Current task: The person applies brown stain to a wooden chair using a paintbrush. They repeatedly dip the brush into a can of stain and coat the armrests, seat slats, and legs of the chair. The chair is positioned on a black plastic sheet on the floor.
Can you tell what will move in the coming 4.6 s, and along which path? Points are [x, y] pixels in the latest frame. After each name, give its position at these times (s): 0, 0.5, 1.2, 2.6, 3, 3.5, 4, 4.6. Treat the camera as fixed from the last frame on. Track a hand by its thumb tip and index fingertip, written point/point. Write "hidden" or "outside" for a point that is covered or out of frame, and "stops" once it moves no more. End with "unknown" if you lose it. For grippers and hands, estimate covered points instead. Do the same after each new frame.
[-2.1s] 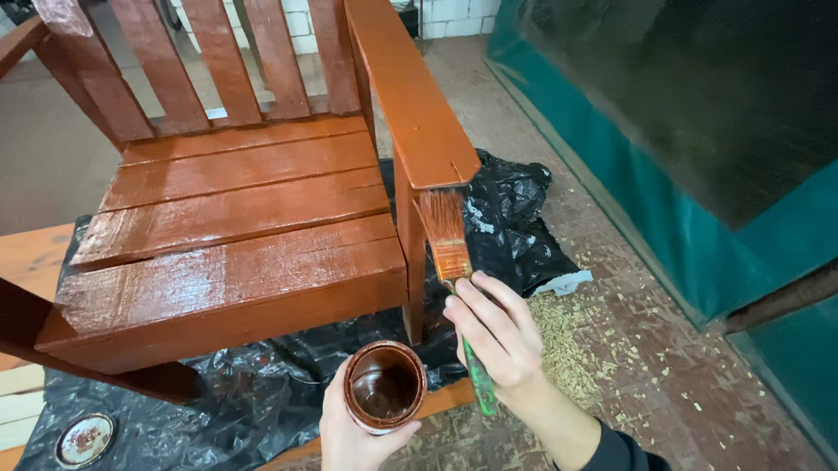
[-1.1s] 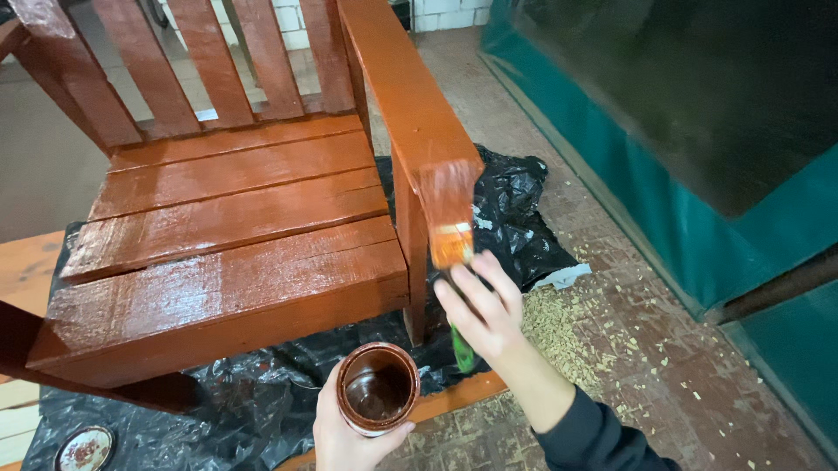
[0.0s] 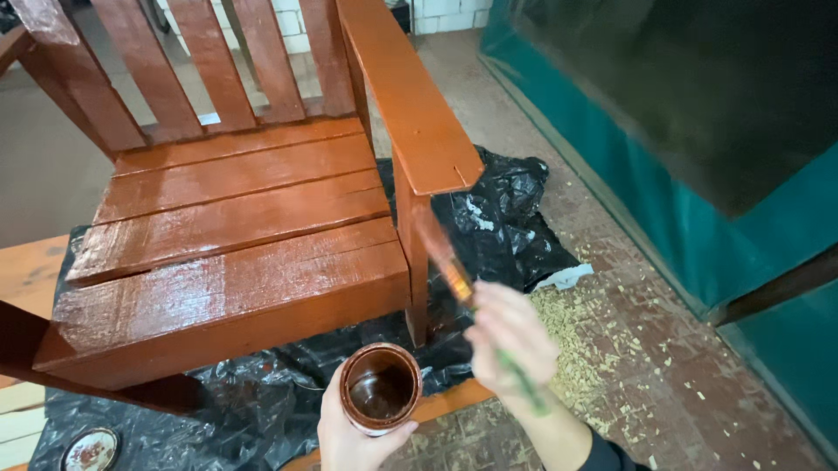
green-handled paintbrush: [469, 301] [506, 238] [549, 260] [473, 418] [461, 434] [443, 436] [439, 416] [499, 370]
open can of brown stain: [380, 390] [370, 389] [372, 393] [352, 397] [347, 399] [341, 395] [348, 397] [348, 402]
left hand: [412, 425]/[354, 362] [407, 425]/[340, 363] [406, 423]/[346, 360] [382, 433]/[310, 362] [378, 435]/[308, 367] [372, 434]/[304, 370] [381, 421]/[302, 373] [387, 433]/[307, 371]
right hand: [452, 337]/[463, 318] [527, 257]/[527, 242] [557, 271]/[559, 259] [474, 422]/[468, 410] [453, 435]/[447, 426] [438, 438]/[437, 427] [444, 421]/[446, 410] [515, 386]/[519, 370]

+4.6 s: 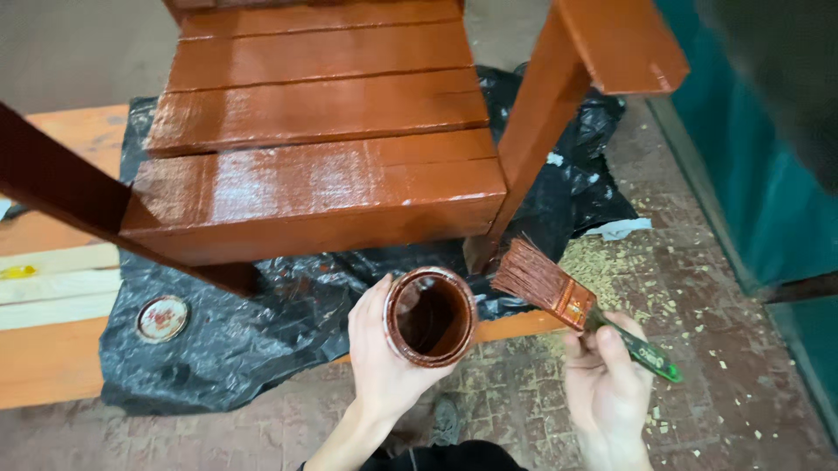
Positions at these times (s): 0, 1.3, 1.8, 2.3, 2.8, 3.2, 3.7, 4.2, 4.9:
green-handled paintbrush: [587, 313] [636, 227] [633, 210] [671, 193] [673, 214] [626, 248] [611, 239] [649, 143] [659, 183]
open can of brown stain: [429, 317] [446, 317] [480, 315] [484, 315] [484, 322] [469, 321] [457, 317] stops
left hand: [464, 353]/[392, 280] [479, 354]/[420, 281] [511, 352]/[441, 278] [518, 351]/[448, 279] [521, 355]/[464, 288] [506, 351]/[436, 275] [489, 351]/[422, 281] [501, 350]/[441, 282] [494, 352]/[436, 281]
right hand: [605, 331]/[609, 316] [632, 250]/[642, 250] [630, 247]/[630, 235] [650, 217]/[659, 224] [669, 225]/[696, 228] [615, 261]/[615, 257] [604, 269]/[598, 254] [668, 174]/[665, 160] [672, 200]/[668, 187]

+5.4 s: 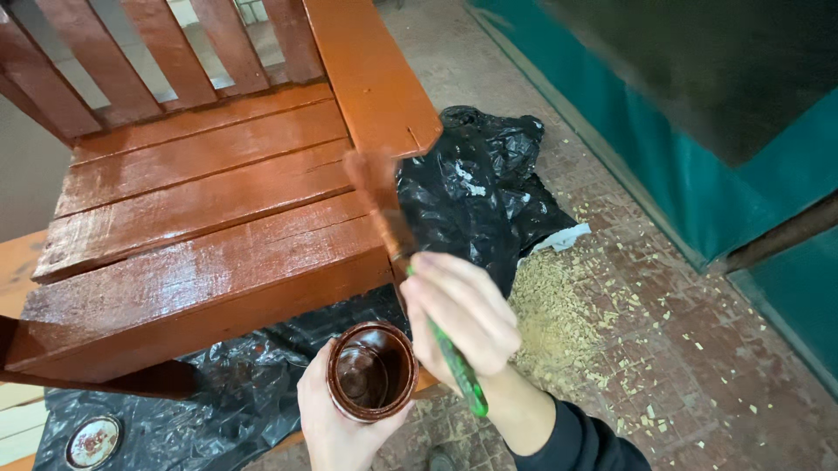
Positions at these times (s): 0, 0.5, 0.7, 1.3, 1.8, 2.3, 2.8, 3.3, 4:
green-handled paintbrush: [409, 268] [511, 214] [490, 247] [622, 349] [467, 332] [509, 308] [514, 315] [562, 315] [521, 306]
open can of brown stain: [372, 372] [397, 348] [411, 339] [394, 326] [394, 310] [482, 298] [489, 326] [454, 337] [425, 342]
left hand: [411, 395]/[361, 346] [435, 377]/[374, 315] [447, 375]/[368, 304] [417, 369]/[362, 297] [422, 337]/[372, 282] [500, 312]/[463, 277] [521, 358]/[465, 284] [493, 371]/[431, 301] [464, 354]/[418, 319]
right hand: [420, 286]/[417, 278] [520, 224]/[526, 216] [481, 265]/[485, 268] [667, 386]/[667, 368] [466, 328]/[472, 321] [496, 298]/[497, 296] [519, 323]/[504, 320] [568, 336]/[556, 321] [527, 315]/[525, 315]

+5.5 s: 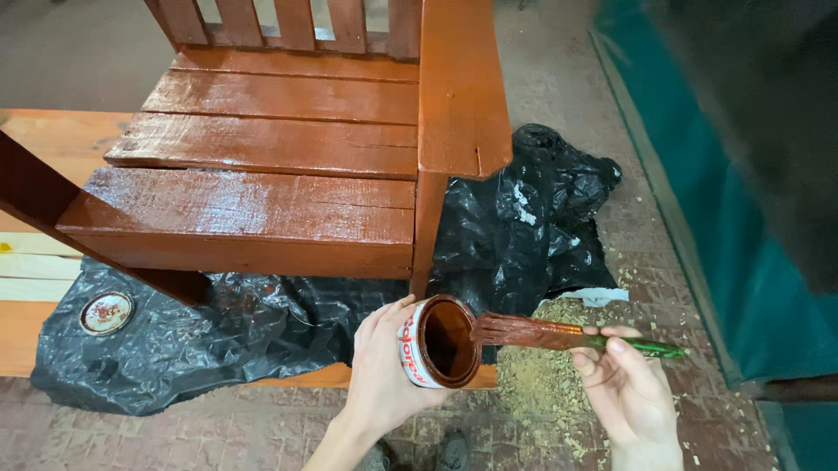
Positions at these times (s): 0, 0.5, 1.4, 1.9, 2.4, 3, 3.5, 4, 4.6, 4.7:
green-handled paintbrush: [579, 340] [580, 327] [525, 281] [533, 287] [533, 287] [550, 227] [561, 231] [562, 257] [504, 258] [514, 274]
open can of brown stain: [436, 341] [439, 341] [436, 325] [441, 323] [443, 325] [440, 331] [444, 332] [447, 334] stops
left hand: [456, 391]/[430, 307] [459, 388]/[429, 304] [464, 370]/[403, 294] [474, 364]/[408, 299] [479, 367]/[408, 304] [474, 370]/[404, 310] [477, 370]/[405, 309] [479, 375]/[411, 314] stops
right hand: [607, 344]/[605, 332] [603, 343]/[609, 326] [529, 316]/[538, 321] [540, 322]/[549, 319] [548, 307]/[555, 304] [583, 241]/[584, 232] [587, 249]/[588, 236] [579, 305]/[598, 289] [496, 290]/[514, 295] [505, 297]/[521, 303]

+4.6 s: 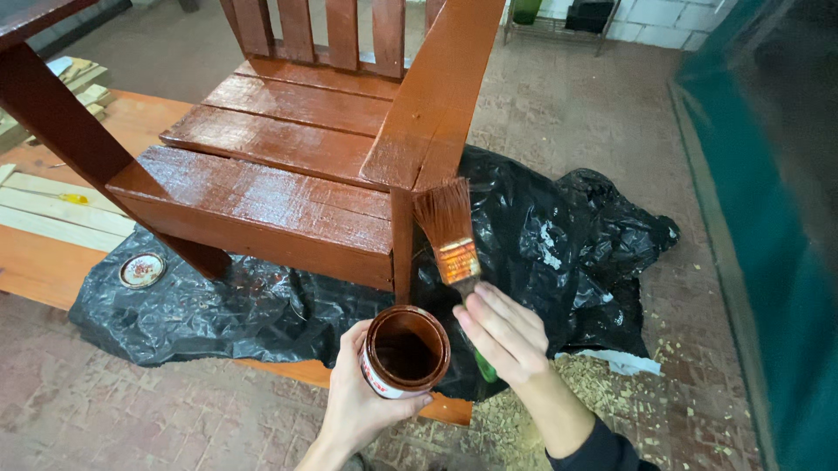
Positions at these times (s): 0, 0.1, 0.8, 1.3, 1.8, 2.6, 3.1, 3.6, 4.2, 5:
green-handled paintbrush: [462, 279] [471, 298] [438, 261] [488, 280] [460, 241] [463, 245] [475, 256] [417, 247] [434, 256] [465, 281]
open can of brown stain: [403, 352] [405, 353] [386, 348] [389, 341] [336, 339] [350, 337] [350, 335] [365, 338] [350, 333] [365, 343]
left hand: [425, 400]/[375, 325] [428, 399]/[377, 324] [411, 395]/[356, 324] [408, 386]/[362, 313] [351, 386]/[310, 308] [359, 388]/[329, 306] [361, 385]/[329, 303] [372, 388]/[343, 306] [362, 379]/[328, 297] [374, 394]/[344, 309]
right hand: [451, 310]/[460, 317] [461, 319]/[468, 327] [434, 295]/[438, 296] [488, 351]/[503, 320] [487, 282]/[488, 261] [497, 299]/[499, 274] [508, 299]/[511, 280] [405, 310]/[405, 304] [427, 294]/[421, 290] [478, 326]/[496, 315]

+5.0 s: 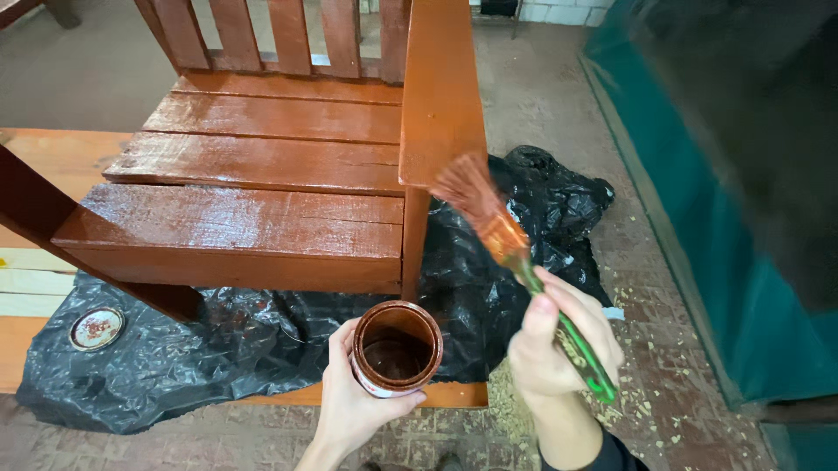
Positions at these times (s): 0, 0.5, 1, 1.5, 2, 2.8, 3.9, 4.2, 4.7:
green-handled paintbrush: [517, 266] [490, 272] [529, 252] [538, 249] [537, 251] [548, 162] [551, 155] [533, 135] [535, 150]
open can of brown stain: [395, 349] [395, 350] [407, 347] [420, 338] [422, 338] [452, 319] [483, 307] [484, 302] [476, 281]
left hand: [418, 396]/[364, 321] [418, 398]/[364, 322] [431, 394]/[376, 319] [450, 381]/[383, 313] [458, 375]/[384, 319] [484, 361]/[418, 296] [530, 320]/[440, 308] [529, 321]/[440, 299] [523, 295]/[430, 281]
right hand: [545, 305]/[551, 291] [498, 300]/[517, 296] [561, 278]/[565, 272] [576, 266]/[573, 260] [532, 280]/[550, 267] [556, 187]/[568, 181] [571, 159]/[578, 158] [545, 151]/[553, 146] [552, 161]/[555, 160]

